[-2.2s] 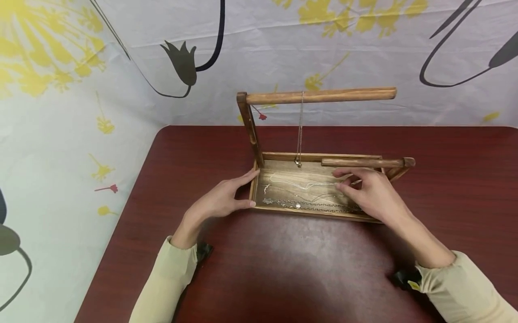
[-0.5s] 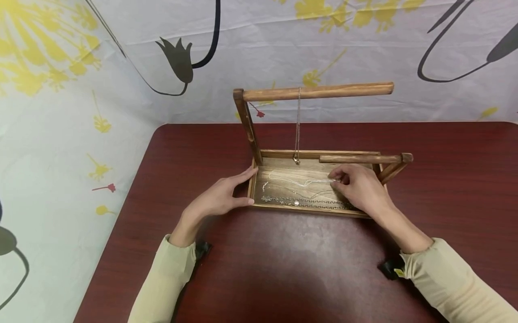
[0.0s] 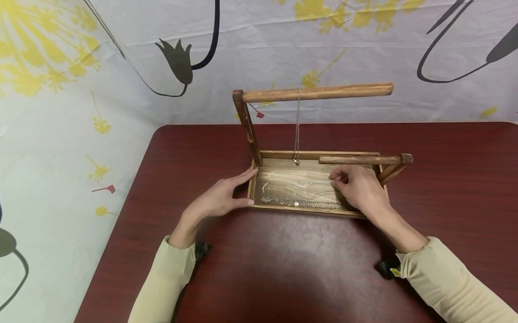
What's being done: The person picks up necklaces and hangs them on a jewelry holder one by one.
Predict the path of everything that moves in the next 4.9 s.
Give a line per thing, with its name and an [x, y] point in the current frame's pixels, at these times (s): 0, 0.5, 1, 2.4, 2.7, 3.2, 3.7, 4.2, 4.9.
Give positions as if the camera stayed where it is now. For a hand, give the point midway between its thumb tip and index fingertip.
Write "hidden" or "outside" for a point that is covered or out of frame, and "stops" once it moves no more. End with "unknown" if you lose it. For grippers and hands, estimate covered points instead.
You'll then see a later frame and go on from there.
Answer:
silver chain necklace: [303, 183] [303, 183] [303, 182] [310, 183] [311, 184] [314, 185] [319, 189] [326, 195] [333, 195]

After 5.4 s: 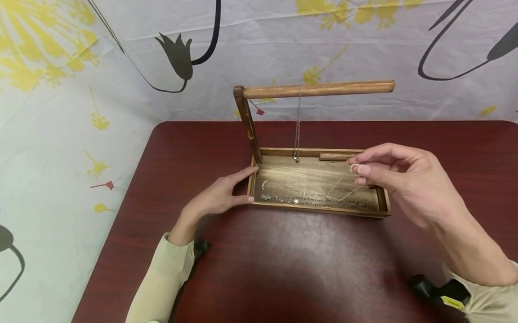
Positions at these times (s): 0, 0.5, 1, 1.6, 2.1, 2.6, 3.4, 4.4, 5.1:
silver chain necklace: [343, 187] [358, 183] [373, 178] [395, 173] [417, 166] [434, 164] [446, 150] [441, 129] [413, 119]
right hand: [363, 167] [385, 158] [408, 152] [436, 143] [465, 132] [484, 122] [495, 107] [485, 81] [450, 72]

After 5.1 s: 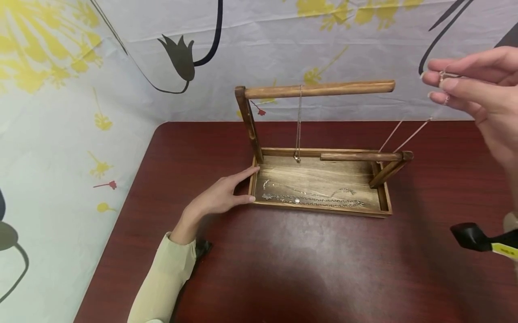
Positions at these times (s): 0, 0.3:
silver chain necklace: [414, 118] [400, 115]
right hand: [450, 72] [436, 69]

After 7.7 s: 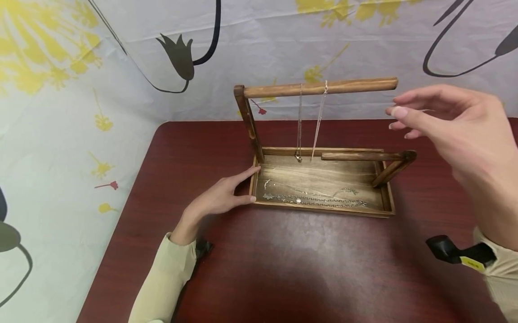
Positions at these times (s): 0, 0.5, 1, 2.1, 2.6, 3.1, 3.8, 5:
right hand: [400, 108] [412, 114] [420, 126] [414, 151] [405, 163] [393, 174] [381, 180] [359, 186]

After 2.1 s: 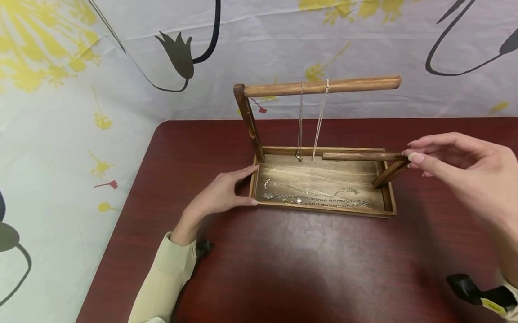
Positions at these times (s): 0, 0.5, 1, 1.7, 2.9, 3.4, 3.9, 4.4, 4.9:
right hand: [417, 151] [408, 163] [395, 174] [383, 180] [360, 186] [354, 184] [350, 187] [343, 188] [341, 189]

